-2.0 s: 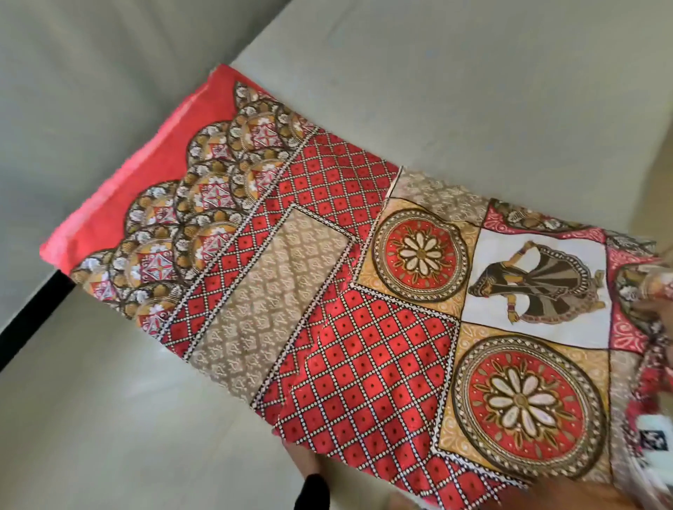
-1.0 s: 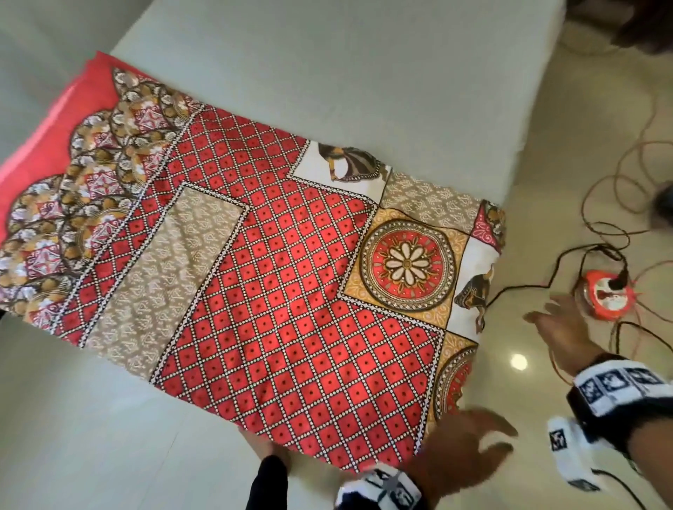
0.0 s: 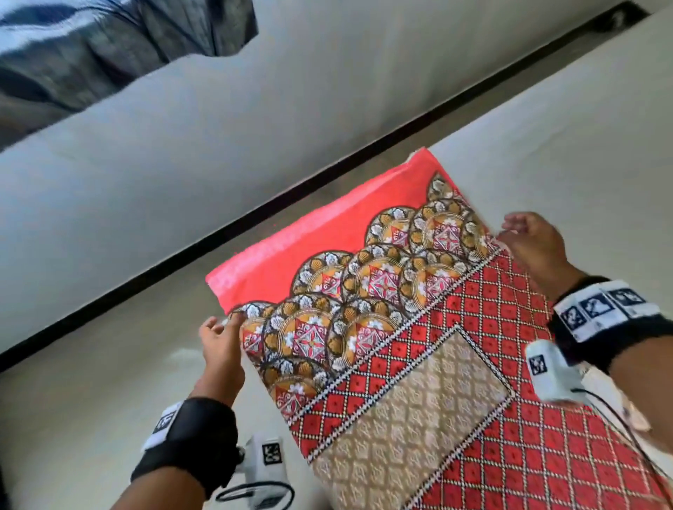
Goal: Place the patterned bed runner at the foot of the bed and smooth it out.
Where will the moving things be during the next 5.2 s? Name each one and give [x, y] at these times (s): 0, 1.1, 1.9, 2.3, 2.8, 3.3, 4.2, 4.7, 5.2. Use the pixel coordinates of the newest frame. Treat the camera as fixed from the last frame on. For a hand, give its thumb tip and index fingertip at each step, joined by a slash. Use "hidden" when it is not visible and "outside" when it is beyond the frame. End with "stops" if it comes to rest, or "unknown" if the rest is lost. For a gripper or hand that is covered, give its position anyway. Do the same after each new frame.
red patterned bed runner: [557, 457] [427, 311] [477, 378] [457, 414] stops
left hand: [240, 311]/[220, 315] [211, 240]/[196, 227] [303, 246]/[286, 227] [363, 272]/[349, 241] [336, 268]/[317, 240] [392, 329]/[387, 285] [364, 331]/[354, 293] outside outside
right hand: [496, 235]/[502, 221] [420, 114]/[421, 115] [409, 209]/[421, 190] [418, 220]/[434, 199] [476, 232]/[493, 217] [502, 287]/[519, 263] [604, 407]/[629, 398] [580, 432]/[599, 408] outside

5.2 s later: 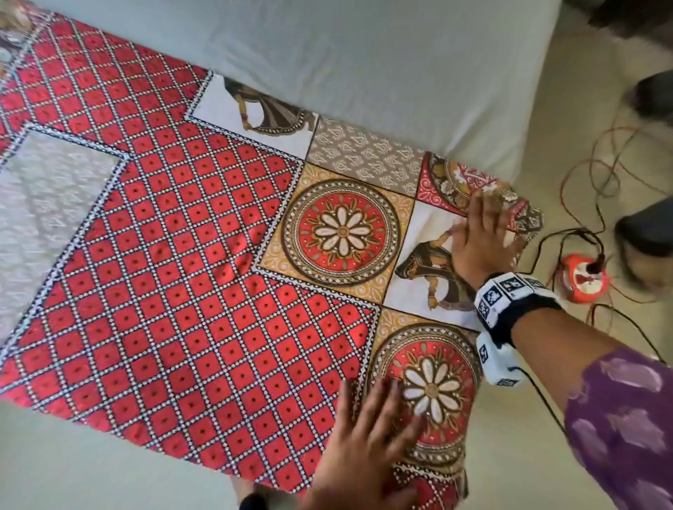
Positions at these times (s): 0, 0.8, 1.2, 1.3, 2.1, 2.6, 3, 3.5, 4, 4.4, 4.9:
left hand: [413, 487]/[406, 420] outside/[457, 494] outside/[443, 451] outside/[434, 502] [379, 509]/[362, 454] [288, 398]/[265, 356] [300, 435]/[269, 404] [271, 337]/[232, 314] [166, 369]/[129, 360] outside outside
right hand: [458, 223]/[473, 199] [460, 246]/[485, 222] [406, 310]/[420, 272] [431, 323]/[452, 289] [382, 448]/[382, 395] [337, 361]/[332, 300] [356, 458]/[327, 414] [321, 321]/[306, 273] [320, 396]/[292, 354] [77, 252]/[83, 205] outside

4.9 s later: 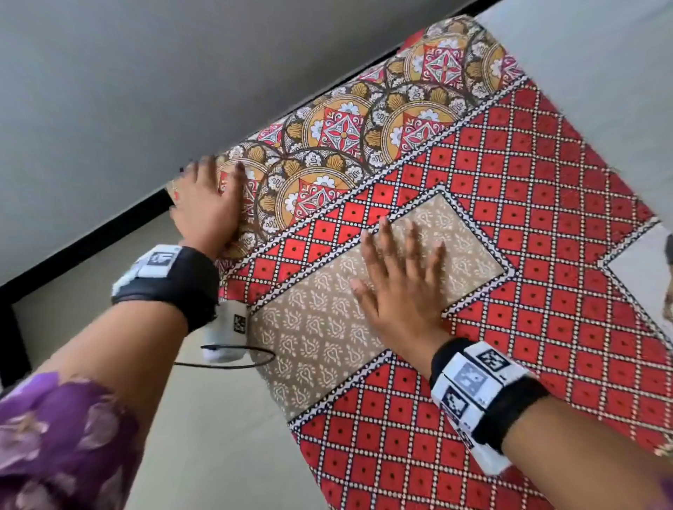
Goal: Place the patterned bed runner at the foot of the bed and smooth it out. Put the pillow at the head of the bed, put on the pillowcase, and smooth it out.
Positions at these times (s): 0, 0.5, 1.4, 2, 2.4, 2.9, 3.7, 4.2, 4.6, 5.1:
left hand: [236, 169]/[212, 156] [408, 271]/[376, 220] outside outside unknown
right hand: [353, 278]/[368, 232] [484, 263]/[516, 228] outside outside unknown

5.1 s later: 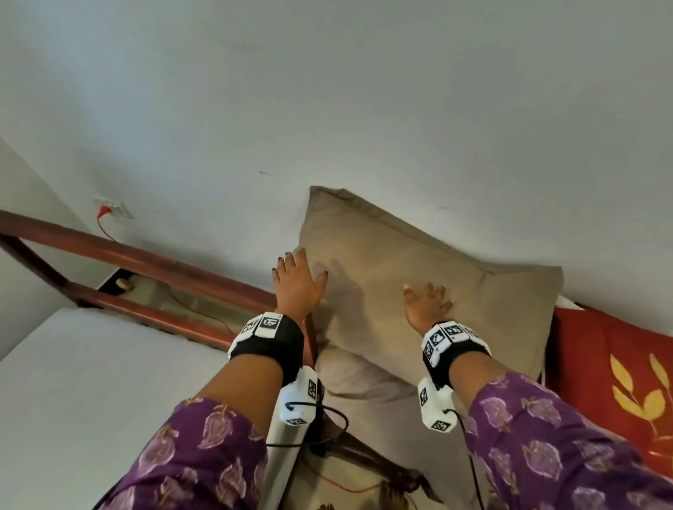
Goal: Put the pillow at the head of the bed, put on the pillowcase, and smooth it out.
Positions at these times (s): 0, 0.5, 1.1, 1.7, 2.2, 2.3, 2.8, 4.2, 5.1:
beige pillow: [421, 300] [418, 304] [416, 298] [422, 252] [246, 293] [148, 338] outside [72, 357] [64, 362]
left hand: [322, 272]/[300, 250] [333, 268]/[313, 265] [330, 255]/[331, 259] [306, 158]/[302, 160] outside outside outside [39, 397]/[41, 402] [62, 434]/[75, 431]
right hand: [404, 289]/[427, 285] [460, 299]/[467, 307] [441, 291]/[441, 291] [471, 211]/[485, 214] [258, 230]/[283, 226] [145, 275]/[168, 271] [2, 401]/[19, 394] [102, 336]/[115, 326] [84, 369]/[85, 341]

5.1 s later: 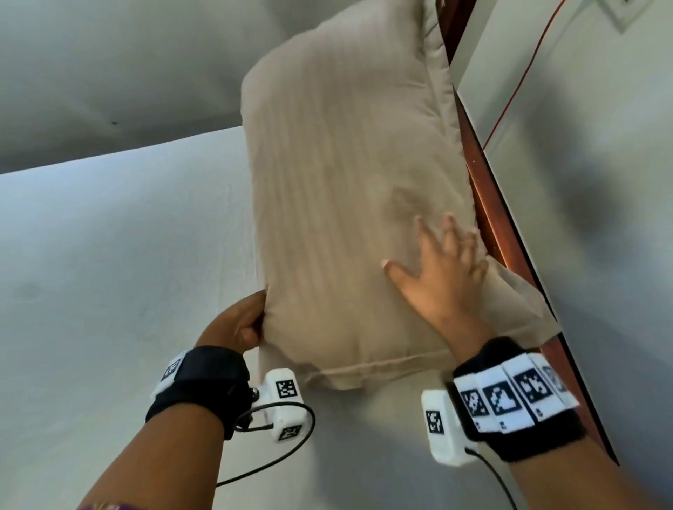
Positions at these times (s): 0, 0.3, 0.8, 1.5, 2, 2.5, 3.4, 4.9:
beige pillow: [357, 200] [359, 199] [352, 211] [358, 202] [355, 206] [329, 216] [354, 226] [344, 204]
left hand: [285, 290]/[298, 301] [274, 290]/[271, 302] [259, 304]/[260, 313] [347, 234]/[319, 210] [273, 240]/[290, 243] [246, 247]/[236, 239] [306, 236]/[274, 210] [372, 350]/[353, 300]
right hand: [381, 262]/[416, 212] [349, 319]/[376, 250] [353, 325]/[397, 266] [449, 272]/[472, 252] [439, 254]/[474, 249] [442, 276]/[477, 267] [431, 272]/[466, 229] [360, 342]/[400, 276]

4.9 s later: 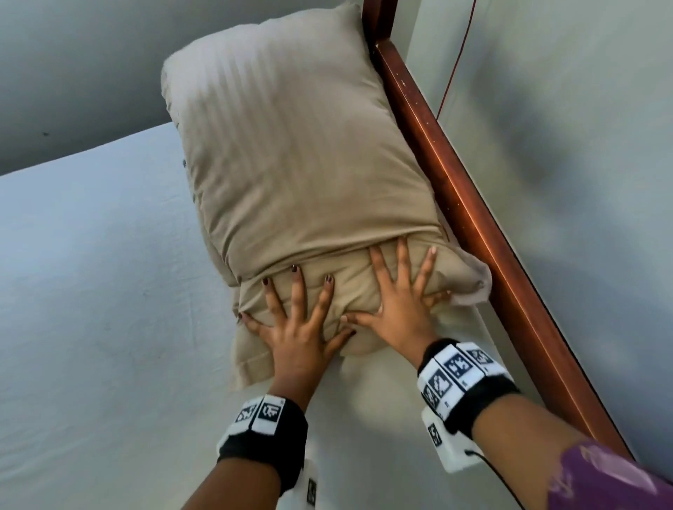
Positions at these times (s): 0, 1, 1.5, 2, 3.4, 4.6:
left hand: [353, 326]/[328, 279] [303, 343]/[325, 287] [359, 378]/[348, 308] outside outside unknown
right hand: [341, 320]/[371, 247] [393, 322]/[382, 261] [385, 371]/[406, 289] outside outside unknown

